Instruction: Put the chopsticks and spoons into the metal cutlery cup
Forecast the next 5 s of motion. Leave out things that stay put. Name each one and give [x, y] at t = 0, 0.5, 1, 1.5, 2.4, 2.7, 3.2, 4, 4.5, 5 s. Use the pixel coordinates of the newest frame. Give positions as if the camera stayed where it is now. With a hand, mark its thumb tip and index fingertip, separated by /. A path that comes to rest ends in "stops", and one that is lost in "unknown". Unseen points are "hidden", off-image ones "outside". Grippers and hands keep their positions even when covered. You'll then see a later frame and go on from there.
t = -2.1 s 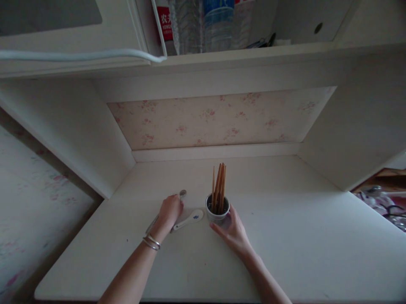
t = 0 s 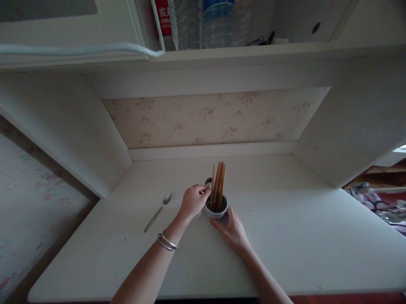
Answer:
white ceramic soup spoon: [199, 214] [199, 214] [199, 214] [199, 214] [199, 214] [199, 214] [199, 214] [199, 214] [187, 217] [186, 217]
left hand: [210, 189]/[212, 191] [210, 188]/[212, 190] [209, 189]/[211, 191] [202, 230]/[206, 231] [204, 250]/[210, 251] [204, 250]/[210, 251] [205, 250]/[211, 252] [203, 250]/[210, 251] [177, 226]/[178, 223] [177, 226]/[179, 231]
right hand: [214, 220]/[220, 202] [214, 220]/[220, 202] [214, 220]/[220, 202] [215, 220]/[219, 201] [216, 220]/[218, 203] [216, 221]/[219, 203] [216, 220]/[220, 203] [216, 220]/[221, 202] [216, 223]/[222, 202] [222, 225]/[231, 207]

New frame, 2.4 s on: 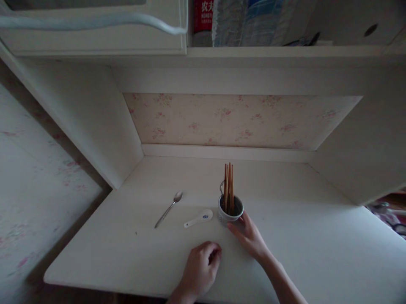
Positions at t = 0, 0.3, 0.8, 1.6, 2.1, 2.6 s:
left hand: [218, 253]/[224, 256] [218, 254]/[224, 255] [218, 254]/[224, 256] [217, 254]/[224, 256] [191, 226]/[192, 223] [189, 225]/[190, 231]
right hand: [230, 224]/[232, 207] [230, 225]/[233, 207] [230, 224]/[234, 207] [229, 224]/[234, 206] [230, 227]/[236, 206] [237, 230]/[246, 213]

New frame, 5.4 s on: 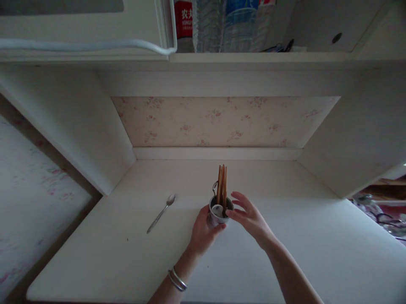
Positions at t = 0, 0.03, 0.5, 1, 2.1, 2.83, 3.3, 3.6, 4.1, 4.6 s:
metal cutlery cup: [221, 212] [220, 212] [221, 213] [221, 213] [222, 214] [221, 214] [221, 214] [221, 214] [220, 215] [242, 202]
thin metal spoon with small round bowl: [214, 189] [214, 189] [214, 189] [214, 189] [214, 189] [214, 189] [214, 189] [214, 189] [219, 185] [242, 175]
white ceramic soup spoon: [218, 210] [218, 210] [218, 210] [218, 210] [218, 210] [218, 210] [218, 210] [218, 210] [215, 210] [237, 196]
metal spoon with oval bowl: [162, 213] [162, 213] [162, 213] [162, 210] [189, 185] [218, 197] [216, 196] [216, 196] [215, 195] [237, 185]
left hand: [225, 225]/[216, 205] [225, 225]/[216, 206] [184, 217]/[183, 212] [158, 210]/[159, 209] [193, 185]/[193, 185] [215, 196]/[215, 196] [207, 202]/[204, 197] [194, 229]/[194, 225] [195, 237]/[198, 233] [196, 238]/[198, 237]
right hand: [229, 211]/[231, 194] [228, 215]/[231, 195] [218, 227]/[221, 202] [218, 227]/[222, 207] [218, 227]/[224, 205] [219, 227]/[223, 207] [219, 227]/[223, 207] [218, 227]/[223, 206] [216, 226]/[226, 199] [235, 208]/[243, 193]

